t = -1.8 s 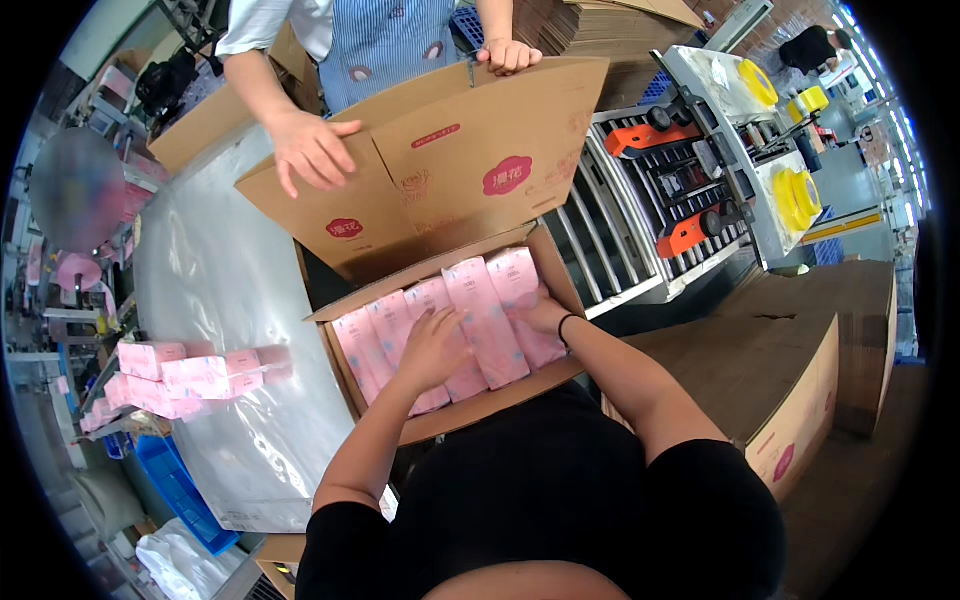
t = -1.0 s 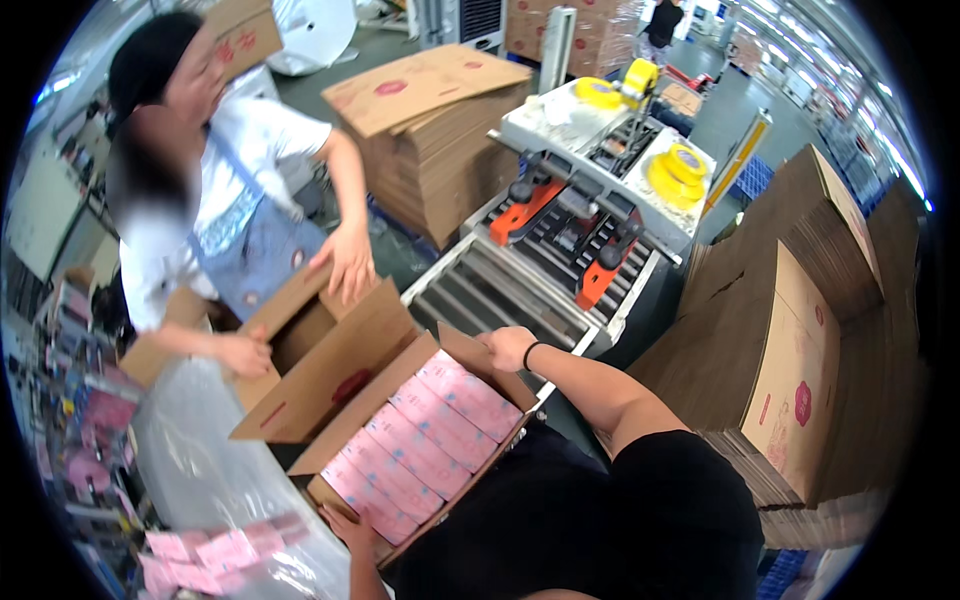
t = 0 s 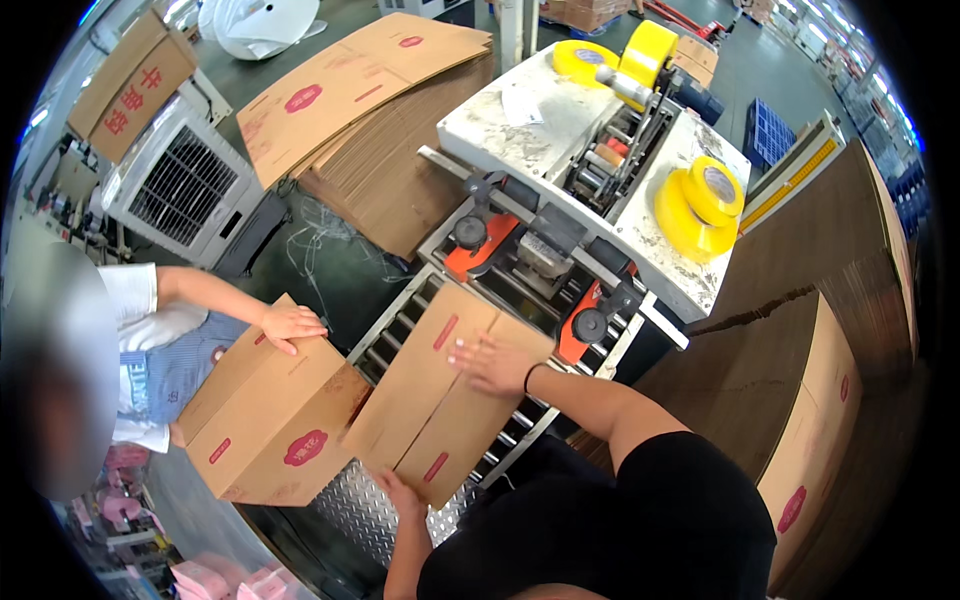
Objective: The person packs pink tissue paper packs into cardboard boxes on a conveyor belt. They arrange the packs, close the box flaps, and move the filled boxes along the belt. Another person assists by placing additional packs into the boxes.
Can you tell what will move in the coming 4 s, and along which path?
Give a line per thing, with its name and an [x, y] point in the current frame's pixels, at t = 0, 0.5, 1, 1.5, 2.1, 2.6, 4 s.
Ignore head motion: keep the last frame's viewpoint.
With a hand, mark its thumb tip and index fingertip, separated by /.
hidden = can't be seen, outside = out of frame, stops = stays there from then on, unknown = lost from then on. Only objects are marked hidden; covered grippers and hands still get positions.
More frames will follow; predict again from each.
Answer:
cardboard box: [447, 390] [508, 330] [551, 341] [551, 341] hidden hidden hidden
cardboard box: [810, 442] [810, 442] [795, 474] [799, 479] [652, 594] [405, 580] [379, 545]
left hand: [384, 467]/[362, 464] [432, 379]/[416, 369] [460, 505]/[457, 505] [437, 520]/[438, 512] [380, 577]/[388, 550] [294, 590]/[282, 580] outside
right hand: [474, 385]/[457, 352] [528, 415]/[524, 378] [678, 541]/[696, 514] [721, 573]/[730, 568] unknown

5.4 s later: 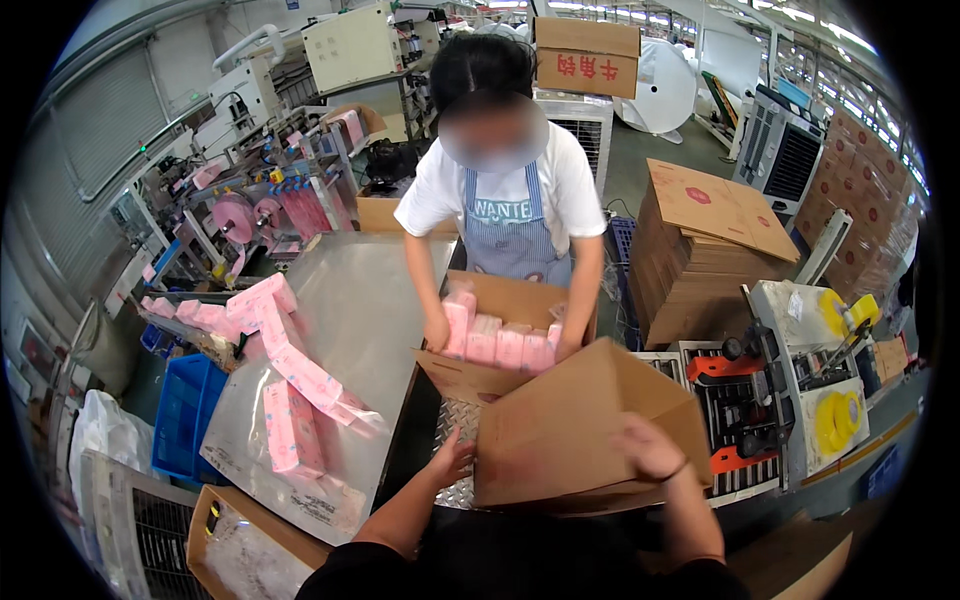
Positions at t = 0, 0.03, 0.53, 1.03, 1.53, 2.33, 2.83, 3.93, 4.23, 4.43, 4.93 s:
cardboard box: [585, 432] [595, 434] [552, 460] [495, 441] [518, 422] [503, 433] [492, 436] [489, 447] [501, 440] [472, 436] [472, 436]
small clear plastic packet: hidden hidden hidden hidden hidden [295, 468] [507, 425] hidden hidden hidden hidden
pink tissue pack: [293, 430] [293, 430] [293, 430] [293, 430] [293, 430] [293, 430] [293, 430] [293, 430] [293, 430] [294, 429] [260, 444]
left hand: [463, 423]/[486, 438] [466, 427]/[482, 439] [445, 474]/[433, 453] [327, 441]/[339, 436] [319, 561]/[296, 558] [271, 459]/[281, 454] [493, 408]/[501, 402] [239, 526]/[220, 535] [279, 498]/[248, 487] [320, 463]/[287, 430] [259, 439]/[247, 446]
right hand: [614, 442]/[606, 431] [586, 450]/[581, 437] [648, 473]/[647, 468] [569, 464]/[564, 466] [595, 443]/[592, 443] [583, 448]/[578, 447] [572, 449]/[572, 443] [571, 453]/[575, 445] [562, 402]/[578, 379] [447, 414]/[446, 387] [327, 392]/[323, 362]

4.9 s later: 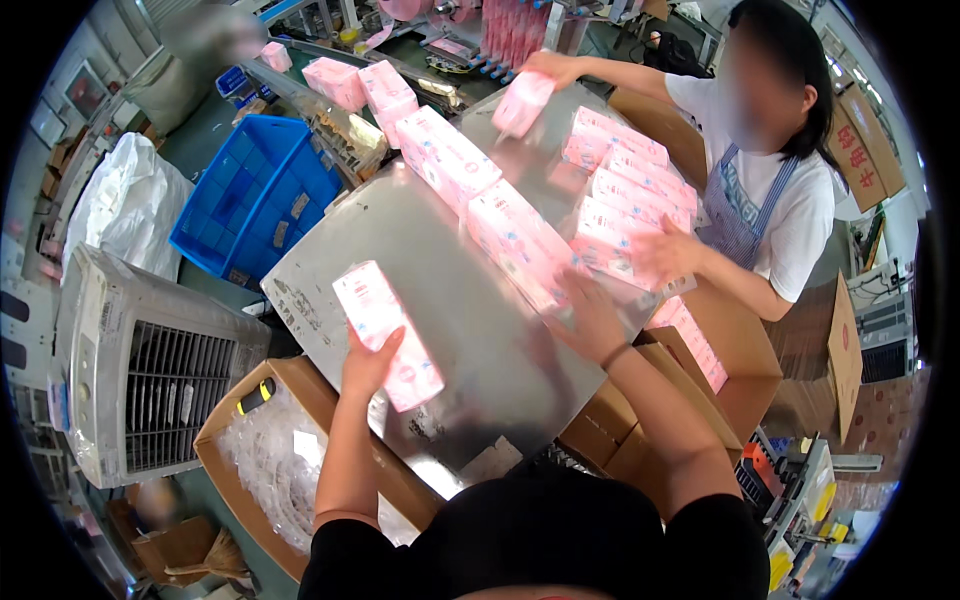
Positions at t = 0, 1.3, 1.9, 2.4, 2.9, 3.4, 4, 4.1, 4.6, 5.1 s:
pink tissue pack: [387, 333] [409, 347] [413, 349] [407, 343] [405, 346] [647, 403] [592, 393] [587, 398] hidden hidden
pink tissue pack: [521, 243] [459, 326] [459, 326] [463, 331] [467, 367] [664, 428] [600, 430] [598, 437] hidden hidden
pink tissue pack: [447, 157] [447, 157] [447, 157] [506, 277] [569, 359] [716, 447] [628, 441] [618, 446] hidden hidden
pair of pink tissue packs: [367, 90] [438, 151] [495, 185] [571, 269] [631, 378] [743, 475] [670, 462] [667, 453] stops
pink tissue pack: hidden hidden hidden [442, 182] [442, 182] [442, 182] [442, 182] [442, 182] [442, 182] [587, 268]
pink tissue pack: hidden hidden hidden hidden hidden hidden hidden hidden [533, 169] [462, 152]
left hand: [397, 334]/[353, 317] [406, 358]/[371, 317] [411, 363]/[379, 325] [389, 342]/[379, 334] [369, 323]/[382, 318] [603, 422]/[606, 379] [628, 417]/[636, 387] [622, 419]/[630, 388] [578, 313]/[577, 306] [523, 186]/[504, 172]
right hand: [551, 324]/[565, 280] [464, 181]/[491, 133] [522, 227]/[525, 172] [605, 223]/[594, 251] [692, 361]/[649, 351] [724, 499]/[742, 484] [641, 434]/[662, 420] [633, 434]/[652, 421] [618, 392]/[617, 364] [608, 323]/[637, 270]

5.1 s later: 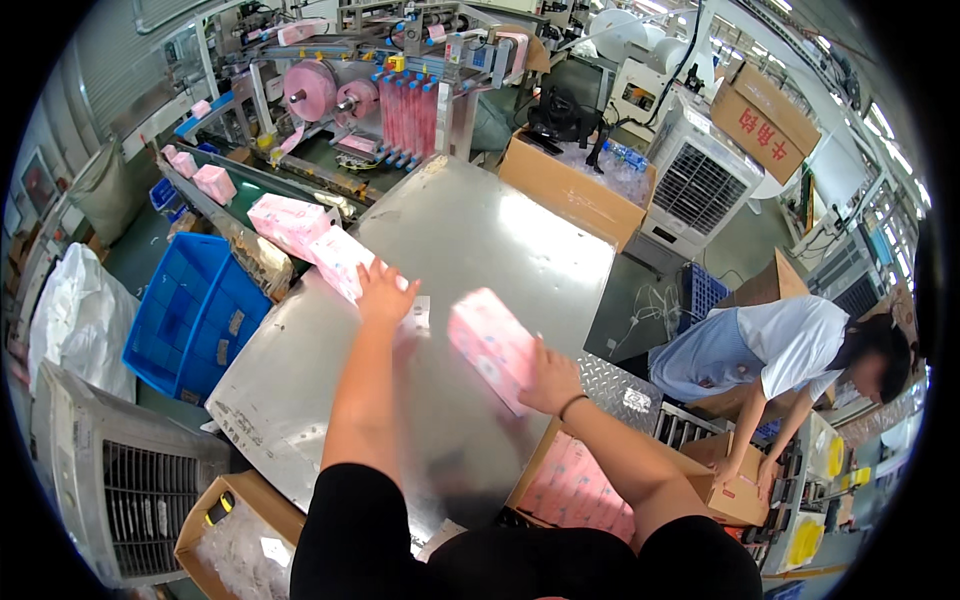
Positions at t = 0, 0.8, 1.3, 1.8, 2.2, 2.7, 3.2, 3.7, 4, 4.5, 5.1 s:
cardboard box: [593, 487] [593, 487] [593, 487] [593, 487] [593, 487] [593, 487] [593, 487] [593, 487] [593, 487] [593, 487] [627, 504]
pink tissue pack: [498, 348] [588, 464] [558, 488] [575, 490] stops
pink tissue pack: [353, 267] [547, 458] [553, 477] [540, 479] stops
pink tissue pack: hidden [349, 268] [349, 268] [390, 294] [509, 365] [518, 331] [502, 355] [511, 440] [704, 464] [631, 502] [669, 516]
pink tissue pack: hidden [336, 239] [336, 239] [336, 239] [342, 265] [462, 343] [475, 384] [502, 483] [667, 470] [628, 504] [645, 510]
pink tissue pack: hidden hidden hidden [292, 218] [292, 218] [341, 259] [431, 373] [454, 491] [607, 467] [597, 491] [602, 498]
left hand: [417, 286]/[400, 275] [537, 507]/[534, 460] [549, 455]/[540, 436] [410, 314]/[426, 275] [438, 285]/[419, 256] [435, 283]/[414, 260] [446, 425]/[442, 414] [429, 491]/[411, 467] [560, 511]/[551, 493] [604, 525]/[613, 494] [544, 472]/[524, 445]
right hand: [523, 396]/[542, 340] [582, 493]/[591, 453] [570, 484]/[561, 489] [584, 492]/[581, 482] [527, 415]/[548, 368] [494, 366]/[535, 321] [503, 406]/[532, 354] [550, 479]/[553, 431] [690, 534]/[703, 494] [632, 506]/[635, 489] [701, 515]/[707, 499]

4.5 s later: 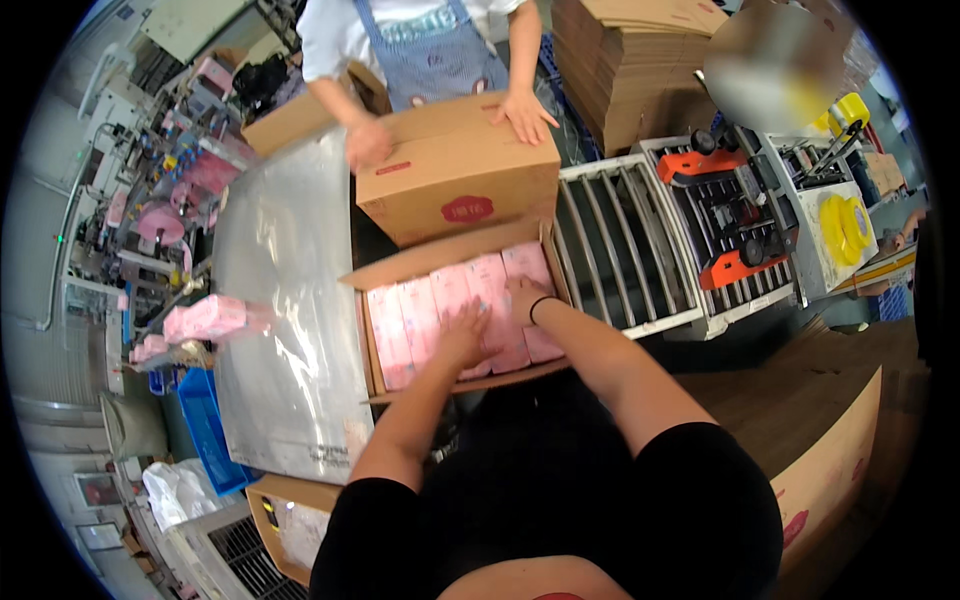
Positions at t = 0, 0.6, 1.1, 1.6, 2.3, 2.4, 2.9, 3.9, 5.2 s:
cardboard box: [462, 312] [498, 311] [542, 277] [606, 269] [709, 192] [716, 189] [728, 208] hidden hidden
cardboard box: [833, 465] [833, 465] [833, 465] [833, 465] [833, 465] [833, 465] [806, 505] [794, 520] [506, 301]
pink tissue pack: [533, 300] [576, 293] hidden hidden hidden hidden hidden hidden hidden
pink tissue pack: [497, 312] [536, 304] hidden hidden hidden hidden hidden hidden hidden
pink tissue pack: [458, 318] [502, 315] hidden hidden hidden hidden hidden hidden hidden
left hand: [497, 345]/[486, 309] [407, 333]/[387, 320] [496, 341]/[493, 281] [511, 313]/[471, 295] [629, 210]/[607, 185] [625, 209]/[620, 198] [463, 378]/[458, 376] [542, 396]/[534, 376] [367, 330]/[348, 307]
right hand: [518, 308]/[514, 287] [618, 268]/[616, 244] [574, 265]/[584, 246] [622, 300]/[628, 262] [690, 220]/[702, 199] [670, 256]/[679, 229] [729, 487]/[750, 475] outside [688, 285]/[705, 287]

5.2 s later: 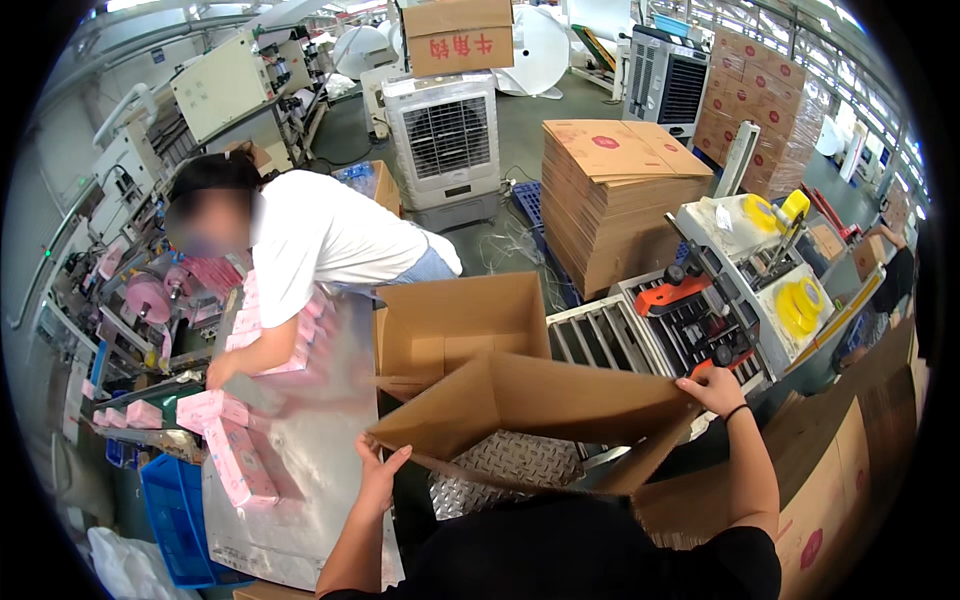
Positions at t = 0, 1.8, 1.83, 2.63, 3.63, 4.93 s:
cardboard box: [533, 423] [566, 423] [564, 426] [539, 429] [500, 429] [479, 441]
small clear plastic packet: hidden hidden hidden hidden outside [538, 414]
left hand: [406, 450]/[382, 430] [450, 439]/[448, 429] [451, 440]/[441, 427] [431, 456]/[463, 470] outside [476, 463]/[466, 446]
right hand: [678, 387]/[690, 386] [497, 480]/[492, 456] [499, 487]/[491, 457] [623, 420]/[619, 401] [580, 416]/[575, 410] [564, 429]/[556, 420]

